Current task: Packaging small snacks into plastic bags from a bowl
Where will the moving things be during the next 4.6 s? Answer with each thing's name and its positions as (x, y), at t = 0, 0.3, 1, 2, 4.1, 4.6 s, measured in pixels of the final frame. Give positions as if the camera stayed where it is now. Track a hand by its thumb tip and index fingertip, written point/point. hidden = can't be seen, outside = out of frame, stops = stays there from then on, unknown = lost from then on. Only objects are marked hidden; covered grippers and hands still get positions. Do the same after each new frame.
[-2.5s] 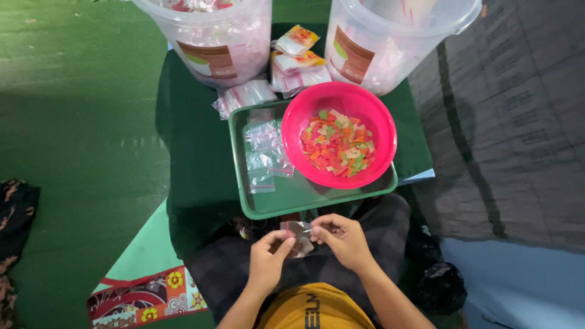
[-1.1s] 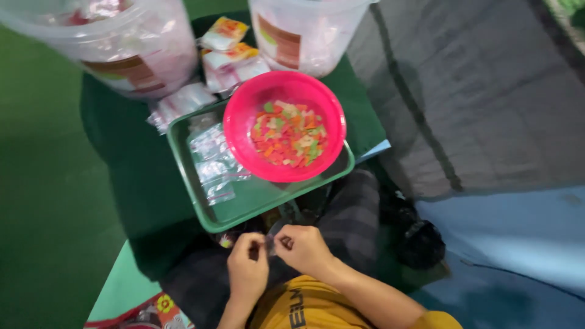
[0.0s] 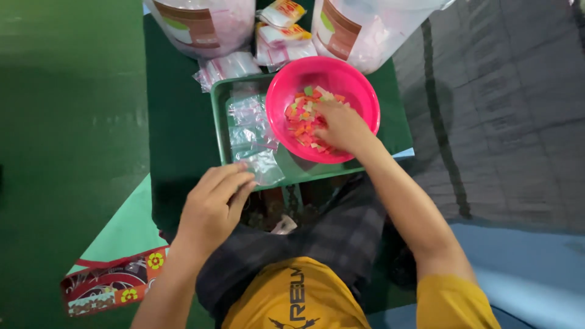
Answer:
small clear zip bag: (262, 168) (250, 174) (283, 131) (292, 115) hidden hidden
left hand: (256, 183)/(255, 176) (241, 187)/(239, 183) (274, 143)/(271, 140) (289, 131)/(287, 105) unknown
right hand: (315, 131)/(312, 110) (298, 137)/(295, 125) (313, 121)/(312, 109) (305, 117)/(301, 102) (318, 161)/(327, 139) (316, 182)/(320, 167)

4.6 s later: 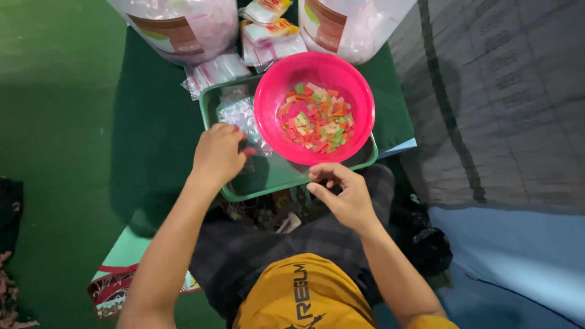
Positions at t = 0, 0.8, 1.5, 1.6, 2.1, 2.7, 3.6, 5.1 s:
small clear zip bag: (247, 157) (277, 218) (287, 186) (290, 188) (277, 192) (263, 192) (272, 207) (283, 118)
left hand: (248, 153)/(241, 143) (270, 215)/(272, 212) (287, 210)/(281, 209) (288, 210)/(283, 210) (274, 203)/(279, 202) (264, 197)/(263, 195) (273, 213)/(268, 207) (284, 129)/(278, 104)
right hand: (309, 185)/(312, 170) (275, 210)/(275, 196) (279, 201)/(281, 198) (283, 199)/(282, 199) (285, 198)/(286, 199) (278, 203)/(281, 189) (308, 137)/(307, 118) (301, 112)/(296, 98)

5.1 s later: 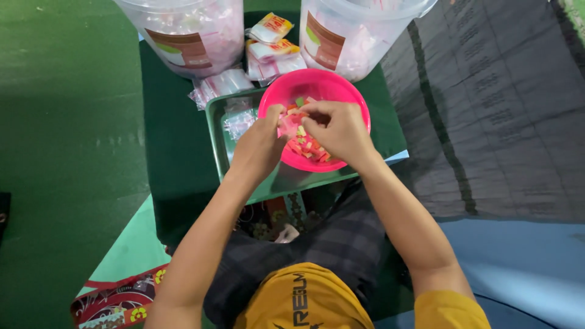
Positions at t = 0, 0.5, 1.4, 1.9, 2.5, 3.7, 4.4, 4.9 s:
small clear zip bag: (288, 124) (290, 121) (294, 118) (294, 122) (293, 140) hidden hidden hidden
small clear zip bag: hidden hidden hidden hidden hidden (244, 127) (263, 182) (286, 186)
left hand: (287, 137)/(282, 113) (291, 134)/(287, 108) (292, 129)/(288, 102) (290, 126)/(288, 113) (293, 138)/(291, 137) (239, 137)/(237, 140) (265, 192)/(263, 180) (270, 203)/(271, 198)
right hand: (304, 120)/(300, 107) (298, 125)/(295, 114) (306, 134)/(310, 113) (304, 125)/(302, 117) (295, 136)/(295, 130) (327, 207)/(329, 208) (266, 200)/(276, 166) (288, 197)/(289, 194)

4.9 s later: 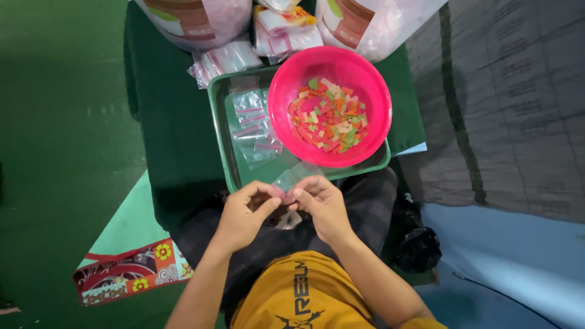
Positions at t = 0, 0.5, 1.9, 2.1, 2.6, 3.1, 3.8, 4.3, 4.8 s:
small clear zip bag: (295, 180) (289, 196) (289, 206) (296, 202) (260, 176) (259, 168) (276, 112) (292, 106) (293, 109)
pinch of colorful snack pieces: hidden hidden hidden hidden hidden hidden (319, 86) (299, 96) (299, 106)
left hand: (278, 199)/(279, 193) (273, 199)/(271, 193) (280, 212)/(280, 211) (292, 222)/(292, 217) (251, 187)/(249, 182) (249, 175)/(248, 172) (278, 121)/(270, 98) (295, 119)/(289, 88) (295, 122)/(291, 89)
right hand: (296, 191)/(297, 188) (297, 211)/(309, 205) (296, 224)/(299, 204) (294, 214)/(295, 205) (307, 125)/(312, 111) (301, 121)/(305, 118) (321, 98)/(319, 82) (304, 108)/(301, 93) (305, 115)/(302, 103)

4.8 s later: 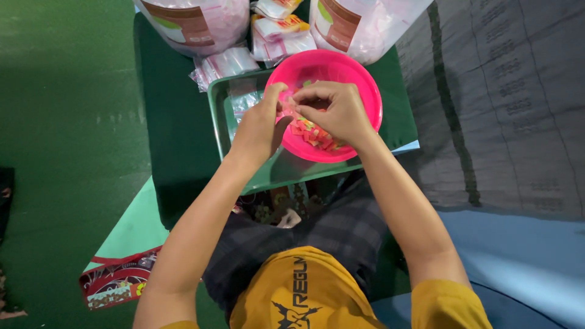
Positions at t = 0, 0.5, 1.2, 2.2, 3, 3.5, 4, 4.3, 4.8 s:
small clear zip bag: (287, 106) (287, 109) (279, 109) (284, 107) (287, 120) (291, 198) (283, 209) (289, 214) hidden
left hand: (289, 118)/(284, 88) (285, 113)/(284, 109) (280, 115)/(277, 112) (287, 118)/(279, 94) (286, 128)/(282, 124) (284, 197)/(285, 195) (275, 205)/(276, 205) (280, 204)/(282, 208) (204, 10)/outside
right hand: (297, 111)/(294, 100) (316, 108)/(315, 93) (310, 118)/(309, 114) (295, 109)/(293, 95) (302, 128)/(301, 119) (289, 195)/(291, 191) (281, 204)/(283, 205) (291, 206)/(294, 203) (308, 219)/(307, 218)

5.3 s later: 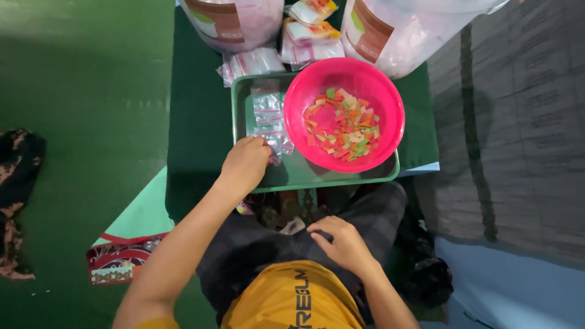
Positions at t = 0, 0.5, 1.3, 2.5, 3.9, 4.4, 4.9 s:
small clear zip bag: (271, 152) (308, 214) (294, 232) (298, 214) (277, 219) (290, 139) (314, 112)
left hand: (270, 159)/(264, 158) (306, 240)/(309, 234) (278, 227)/(281, 226) (282, 221)/(292, 212) (265, 221)/(266, 217) (281, 147)/(279, 143) (318, 115)/(310, 100)
right hand: (313, 233)/(308, 230) (312, 223)/(303, 217) (300, 224)/(299, 215) (304, 213)/(302, 205) (340, 106)/(335, 100) (337, 93)/(339, 82) (331, 96)/(337, 83)

